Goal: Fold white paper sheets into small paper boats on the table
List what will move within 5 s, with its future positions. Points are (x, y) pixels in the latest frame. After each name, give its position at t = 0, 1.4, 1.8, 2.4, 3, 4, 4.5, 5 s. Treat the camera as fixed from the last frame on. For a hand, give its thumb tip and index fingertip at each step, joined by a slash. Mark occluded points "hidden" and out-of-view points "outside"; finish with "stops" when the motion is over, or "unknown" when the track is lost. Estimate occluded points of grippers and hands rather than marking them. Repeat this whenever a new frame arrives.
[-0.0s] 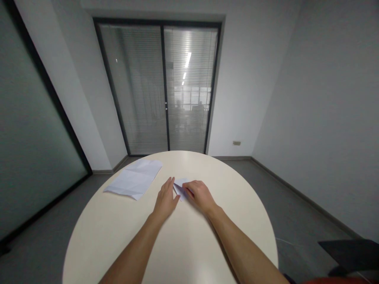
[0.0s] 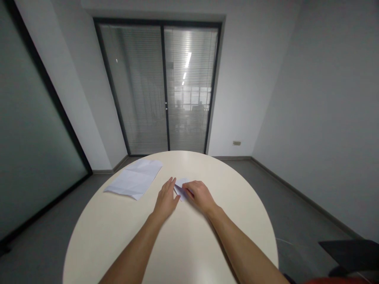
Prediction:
small folded white paper: (181, 188) (184, 196) (184, 196) (186, 198) (186, 197) stops
left hand: (177, 195)/(176, 179) (181, 200)/(182, 193) (180, 201)/(182, 197) (182, 202)/(183, 201) (180, 202)/(184, 202) (180, 202)/(183, 202) (180, 202)/(183, 203) (183, 200)/(186, 201)
right hand: (185, 190)/(182, 190) (185, 206)/(182, 190) (186, 202)/(184, 190) (189, 197)/(187, 188) (184, 211)/(185, 187) (189, 203)/(189, 199) (186, 212)/(186, 201) (187, 200)/(188, 202)

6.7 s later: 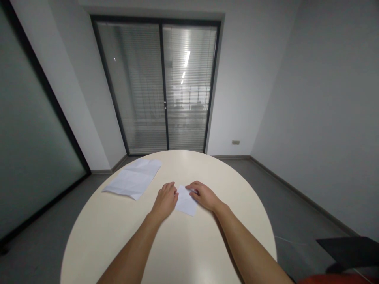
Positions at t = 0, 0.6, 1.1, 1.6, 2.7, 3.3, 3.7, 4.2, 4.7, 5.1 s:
small folded white paper: (186, 201) (188, 202) (188, 202) (188, 201) (187, 200) (185, 209) (181, 195) (186, 187) (182, 190) (184, 190)
left hand: (176, 193)/(177, 194) (178, 197)/(185, 194) (181, 199)/(184, 193) (181, 199)/(183, 192) (181, 198)/(182, 189) (180, 191)/(183, 192) (173, 183)/(175, 182) (174, 185)/(176, 183) (171, 195)/(177, 190) (177, 199)/(181, 194)
right hand: (192, 193)/(185, 189) (193, 190)/(190, 188) (191, 192)/(191, 185) (195, 188)/(196, 190) (193, 188)/(192, 188) (187, 191)/(185, 185) (188, 192)/(187, 183) (193, 181)/(193, 179) (192, 192)/(189, 191) (191, 196)/(188, 196)

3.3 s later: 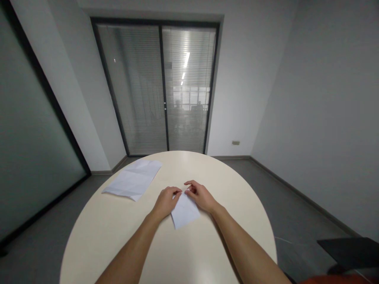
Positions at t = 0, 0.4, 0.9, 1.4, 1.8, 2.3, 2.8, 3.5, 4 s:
small folded white paper: (185, 210) (181, 196) (186, 188) (182, 191) (184, 191) (185, 194) (185, 192) stops
left hand: (180, 193)/(183, 193) (173, 184)/(175, 183) (174, 186)/(176, 184) (171, 197)/(177, 191) (177, 201)/(181, 195) (178, 200)/(182, 196) (179, 200)/(184, 197) (179, 196)/(183, 195) (177, 195)/(180, 187)
right hand: (187, 192)/(185, 186) (188, 193)/(187, 184) (193, 182)/(193, 180) (191, 193)/(188, 192) (191, 197)/(188, 197) (187, 207)/(183, 197) (193, 199)/(184, 196) (195, 193)/(191, 194) (194, 190)/(192, 189)

